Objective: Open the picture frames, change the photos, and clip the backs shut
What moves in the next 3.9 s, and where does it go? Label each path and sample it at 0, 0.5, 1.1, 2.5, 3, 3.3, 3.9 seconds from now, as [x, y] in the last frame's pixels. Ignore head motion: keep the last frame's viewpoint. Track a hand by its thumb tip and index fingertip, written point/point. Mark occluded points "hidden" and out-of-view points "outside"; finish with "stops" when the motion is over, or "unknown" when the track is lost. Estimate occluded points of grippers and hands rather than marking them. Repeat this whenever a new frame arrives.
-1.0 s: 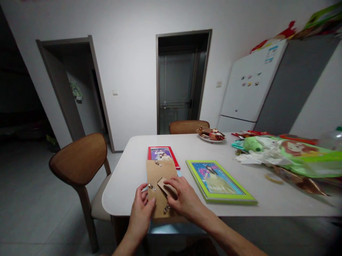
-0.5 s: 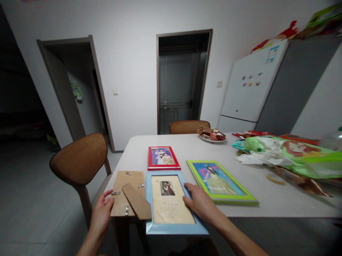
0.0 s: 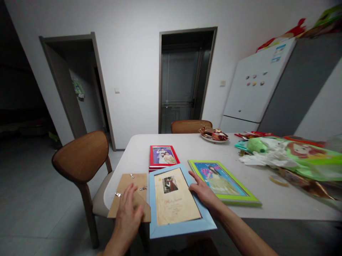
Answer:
pink portrait photo with cream back: [175, 196] [160, 182] [144, 197] [179, 198] [174, 195] [171, 197] [174, 198]
left hand: [139, 202]/[138, 188] [158, 201]/[160, 184] [133, 211]/[129, 200] [160, 214]/[157, 196] [163, 220]/[167, 210] [163, 219]/[168, 210] [120, 214]/[119, 197]
right hand: [191, 186]/[188, 171] [187, 188]/[186, 171] [188, 193]/[184, 184] [187, 188]/[181, 177] [182, 184]/[178, 178] [178, 195]/[176, 192] [143, 209]/[143, 197]

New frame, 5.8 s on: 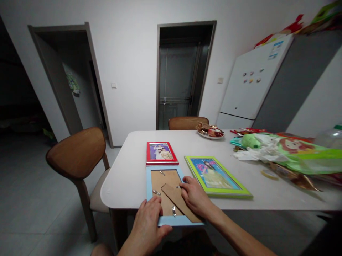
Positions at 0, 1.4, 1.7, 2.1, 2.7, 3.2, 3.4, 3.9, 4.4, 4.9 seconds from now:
light blue picture frame: [169, 193] [168, 193] [168, 192] [169, 193] [169, 192] [171, 194] [171, 193] [195, 166] [217, 171] [216, 173]
pink portrait photo with cream back: hidden hidden hidden hidden hidden hidden hidden [198, 164] [217, 171] [216, 173]
left hand: [167, 230]/[165, 214] [166, 232]/[164, 208] [166, 231]/[163, 205] [167, 230]/[164, 206] [166, 228]/[164, 205] [173, 232]/[172, 211] [174, 228]/[179, 210] [201, 182]/[186, 165] [210, 189]/[204, 175] [173, 175]/[168, 168]
right hand: [184, 188]/[179, 188] [162, 171]/[162, 172] [162, 170]/[163, 172] [173, 207]/[166, 207] [168, 213]/[167, 214] [181, 206]/[174, 198] [192, 190]/[187, 184] [203, 175]/[198, 168] [229, 170]/[224, 165] [178, 168]/[175, 160]

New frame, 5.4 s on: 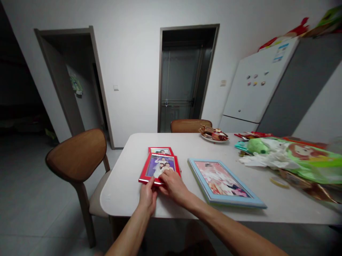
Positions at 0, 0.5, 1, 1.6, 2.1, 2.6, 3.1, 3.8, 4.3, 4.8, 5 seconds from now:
large red picture frame: [161, 168] [175, 187] [171, 204] [170, 204] [169, 203] [169, 204] [168, 203] [168, 202] [170, 206] [170, 202] [170, 202]
brown backing board with stand: hidden [179, 195] [175, 206] [171, 206] [170, 205] [169, 206] [165, 205] [165, 204] [166, 200] [123, 198] [123, 197]
purple wedding photo with cream back: [161, 166] hidden hidden hidden hidden hidden hidden hidden hidden [168, 200] [169, 201]
left hand: [155, 176]/[156, 176] [176, 223]/[178, 199] [174, 249]/[177, 222] [168, 250]/[163, 216] [168, 249]/[164, 217] [167, 249]/[165, 224] [167, 249]/[164, 229] [166, 248]/[164, 223] [157, 218]/[151, 196] [116, 195]/[114, 187] [115, 196]/[114, 187]
right hand: [161, 186]/[160, 182] [190, 176]/[185, 165] [186, 201]/[180, 185] [182, 194]/[178, 190] [177, 209]/[170, 201] [165, 211]/[160, 208] [153, 190]/[154, 191] [168, 208]/[166, 199] [171, 201]/[165, 189] [180, 193]/[178, 183] [184, 195]/[180, 183]

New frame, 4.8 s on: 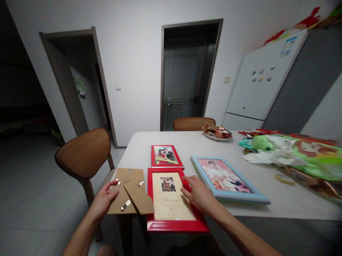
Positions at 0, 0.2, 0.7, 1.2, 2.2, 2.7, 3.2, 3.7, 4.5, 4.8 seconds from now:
purple wedding photo with cream back: [172, 196] [172, 196] [175, 191] [167, 183] [147, 195] [147, 189] [156, 185] [176, 193] stops
left hand: [122, 190]/[120, 182] [121, 191]/[120, 183] [165, 206]/[162, 186] [183, 210]/[191, 194] [137, 213]/[136, 197] [146, 217]/[152, 192] [147, 189]/[143, 178] [163, 220]/[165, 201] [162, 224]/[164, 205] [124, 219]/[125, 196]
right hand: [183, 188]/[181, 179] [188, 191]/[183, 180] [189, 182]/[188, 168] [182, 179]/[182, 162] [188, 189]/[184, 181] [158, 188]/[155, 170] [168, 183]/[163, 175] [184, 182]/[175, 174] [183, 185]/[182, 183] [148, 205]/[147, 194]

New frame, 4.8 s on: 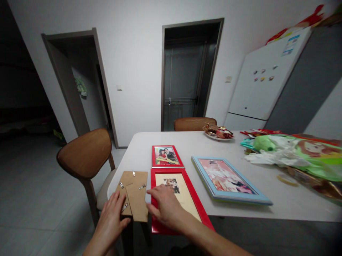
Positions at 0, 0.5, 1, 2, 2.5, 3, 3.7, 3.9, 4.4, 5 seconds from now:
brown backing board with stand: [131, 193] [139, 187] [179, 197] [174, 197] [173, 196] [173, 197] [170, 196] [170, 197] [168, 195] [168, 197]
left hand: [124, 219]/[126, 196] [134, 207]/[136, 191] [175, 224]/[171, 201] [172, 238]/[168, 220] [169, 234]/[166, 218] [169, 235]/[167, 214] [169, 237]/[165, 218] [169, 236]/[165, 216] [168, 236]/[163, 205] [166, 235]/[163, 207]
right hand: [149, 205]/[147, 194] [157, 207]/[150, 190] [195, 216]/[185, 202] [185, 191]/[182, 193] [180, 226]/[172, 219] [180, 230]/[171, 217] [163, 194]/[154, 193] [163, 183]/[158, 182] [163, 171]/[167, 174] [172, 212]/[168, 215]

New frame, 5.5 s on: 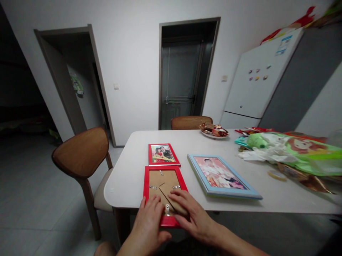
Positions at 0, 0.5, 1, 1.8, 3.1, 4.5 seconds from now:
large red picture frame: [168, 193] [167, 170] [220, 167] [220, 170] stops
small red frame with couple photo: [163, 154] [163, 154] [163, 154] [163, 154] [169, 182] [164, 186]
left hand: [167, 234]/[167, 210] [171, 190]/[168, 182] [208, 183]/[200, 165] [176, 181]/[173, 170] [181, 206]/[185, 200] [153, 215]/[156, 200]
right hand: [177, 216]/[167, 199] [181, 185]/[174, 182] [230, 164]/[226, 164] [186, 165]/[184, 159] [188, 186]/[184, 177] [168, 201]/[161, 197]

